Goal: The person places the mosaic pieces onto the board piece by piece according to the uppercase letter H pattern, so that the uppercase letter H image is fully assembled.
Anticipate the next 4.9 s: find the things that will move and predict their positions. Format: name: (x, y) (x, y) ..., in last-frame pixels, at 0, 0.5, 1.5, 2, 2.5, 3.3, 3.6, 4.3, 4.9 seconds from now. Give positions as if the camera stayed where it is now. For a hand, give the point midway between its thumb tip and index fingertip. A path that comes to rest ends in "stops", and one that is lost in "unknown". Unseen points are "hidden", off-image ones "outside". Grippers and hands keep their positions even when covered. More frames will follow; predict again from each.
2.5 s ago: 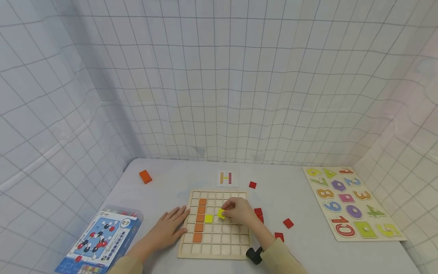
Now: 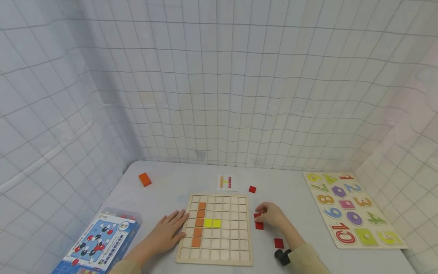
red square tile: (258, 216) (259, 217) (230, 204) (225, 206) stops
right hand: (249, 215) (250, 217) (224, 202) (219, 205) (220, 205) (248, 214) (253, 220) (251, 227) (251, 221)

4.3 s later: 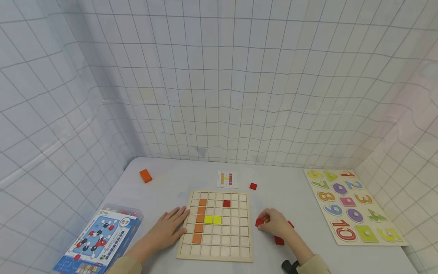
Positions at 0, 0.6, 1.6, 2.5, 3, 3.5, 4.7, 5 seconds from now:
red square tile: (259, 221) (257, 218) (227, 210) stops
red square tile: (291, 224) (291, 224) (291, 224) (291, 224) (291, 224) (291, 224) (288, 224) (281, 220)
right hand: (252, 223) (252, 218) (221, 208) (221, 210) (244, 211) (275, 215) (279, 224) (274, 219)

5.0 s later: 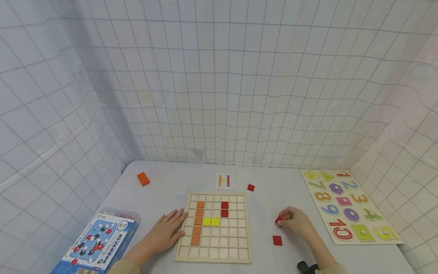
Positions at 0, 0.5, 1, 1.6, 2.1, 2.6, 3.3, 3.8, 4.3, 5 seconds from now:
red square tile: (279, 221) (245, 216) (226, 221) stops
red square tile: (277, 241) (277, 241) (277, 241) (277, 241) (277, 241) (277, 241) (277, 241) (277, 240) (277, 240) (261, 230)
right hand: (272, 220) (238, 214) (220, 219) (217, 220) (222, 219) (254, 224) (268, 232) (268, 237) (269, 240) (255, 229)

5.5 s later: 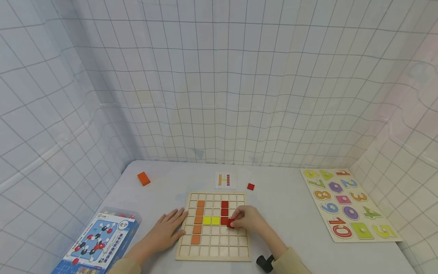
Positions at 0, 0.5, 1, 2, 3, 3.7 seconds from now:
red square tile: (231, 224) (224, 230) stops
right hand: (225, 223) (218, 228) (219, 226) (246, 183) (244, 187) (245, 192)

